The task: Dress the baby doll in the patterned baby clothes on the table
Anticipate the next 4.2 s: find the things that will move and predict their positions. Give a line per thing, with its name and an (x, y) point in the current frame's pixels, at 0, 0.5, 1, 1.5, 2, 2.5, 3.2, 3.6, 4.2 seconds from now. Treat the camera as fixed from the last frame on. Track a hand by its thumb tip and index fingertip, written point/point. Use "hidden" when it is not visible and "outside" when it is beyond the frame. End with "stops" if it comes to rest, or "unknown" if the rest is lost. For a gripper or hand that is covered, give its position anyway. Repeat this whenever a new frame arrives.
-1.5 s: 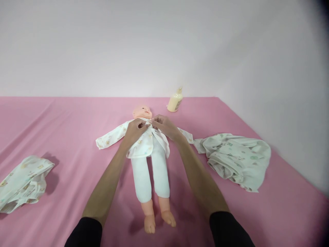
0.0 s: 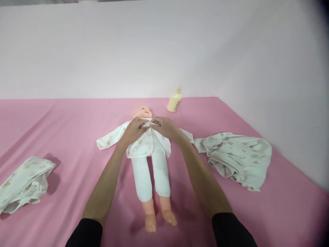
left hand: (148, 126)/(151, 122) (149, 125)/(148, 129) (148, 124)/(146, 130) (148, 126)/(148, 129) (148, 126)/(148, 128) (148, 125)/(149, 128) (148, 125)/(149, 125) stops

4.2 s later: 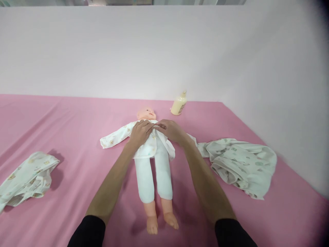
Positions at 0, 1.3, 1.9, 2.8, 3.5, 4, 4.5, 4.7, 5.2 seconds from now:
left hand: (152, 127)/(155, 125) (151, 125)/(154, 124) (150, 125)/(153, 125) (150, 124)/(152, 125) (150, 125)/(153, 125) (151, 125)/(151, 125) (152, 156)/(149, 148) (147, 153)/(147, 154) (149, 164)/(144, 167)
right hand: (155, 127)/(155, 129) (155, 126)/(156, 128) (155, 124)/(157, 129) (155, 123)/(161, 129) (154, 123)/(152, 125) (157, 120)/(156, 124) (160, 144)/(171, 145) (161, 146)/(175, 149) (157, 158)/(165, 159)

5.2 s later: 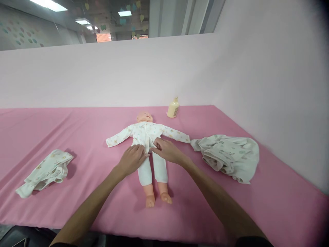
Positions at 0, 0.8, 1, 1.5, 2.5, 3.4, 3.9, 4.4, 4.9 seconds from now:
left hand: (146, 153)/(142, 156) (145, 148)/(146, 142) (146, 146)/(147, 141) (147, 142)/(148, 142) (145, 140)/(147, 139) (149, 141)/(149, 141) (149, 141)/(148, 141) (148, 139)/(146, 141) (148, 139)/(147, 138)
right hand: (153, 148)/(159, 148) (149, 145)/(151, 144) (150, 145)/(152, 145) (151, 143)/(153, 143) (150, 139)/(150, 143) (151, 144)/(153, 141) (159, 141)/(159, 138) (162, 143)/(165, 143) (157, 142)/(161, 144)

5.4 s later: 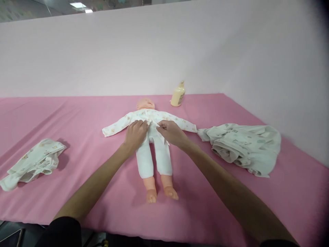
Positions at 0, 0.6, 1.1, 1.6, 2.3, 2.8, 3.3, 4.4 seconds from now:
left hand: (147, 125)/(145, 126) (147, 127)/(146, 131) (145, 128)/(147, 131) (145, 128)/(148, 132) (146, 128)/(148, 132) (146, 128)/(148, 133) (146, 128)/(147, 133) (147, 127)/(144, 133)
right hand: (158, 129)/(160, 133) (157, 129)/(157, 133) (156, 129)/(158, 133) (156, 129)/(161, 133) (158, 127)/(159, 133) (154, 126)/(156, 131) (151, 125)/(154, 126) (152, 128)/(152, 131)

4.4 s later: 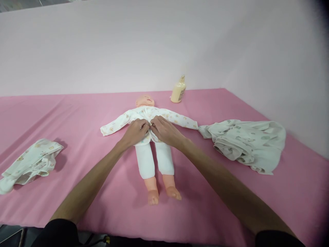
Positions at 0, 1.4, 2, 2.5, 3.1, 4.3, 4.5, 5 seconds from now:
left hand: (146, 125)/(144, 131) (147, 124)/(143, 128) (145, 127)/(142, 133) (146, 148)/(145, 144) (144, 141)/(143, 140) (138, 138)/(144, 131) (130, 139)/(132, 125) (130, 143)/(129, 148)
right hand: (152, 126)/(152, 129) (154, 125)/(153, 127) (150, 134)/(152, 133) (158, 140)/(152, 137) (155, 140)/(151, 130) (162, 143)/(154, 131) (172, 147)/(167, 135) (165, 143)/(168, 148)

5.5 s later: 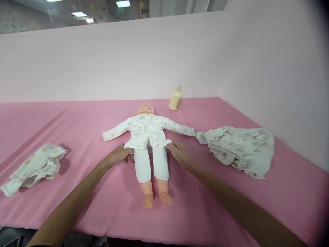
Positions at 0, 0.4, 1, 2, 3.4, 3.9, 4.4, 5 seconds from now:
white patterned baby pants: (38, 165) (38, 165) (38, 165) (38, 165) (99, 201) (102, 204) (101, 213) (135, 246)
left hand: (134, 151)/(134, 158) (131, 146)/(132, 137) (143, 153)/(143, 156) (76, 162)/(72, 152) (89, 176)/(88, 178) (90, 175)/(87, 177) (90, 180)/(87, 181) (129, 203)/(126, 182)
right hand: (170, 144)/(173, 152) (168, 148)/(167, 142) (161, 153)/(160, 157) (166, 159)/(162, 155) unknown

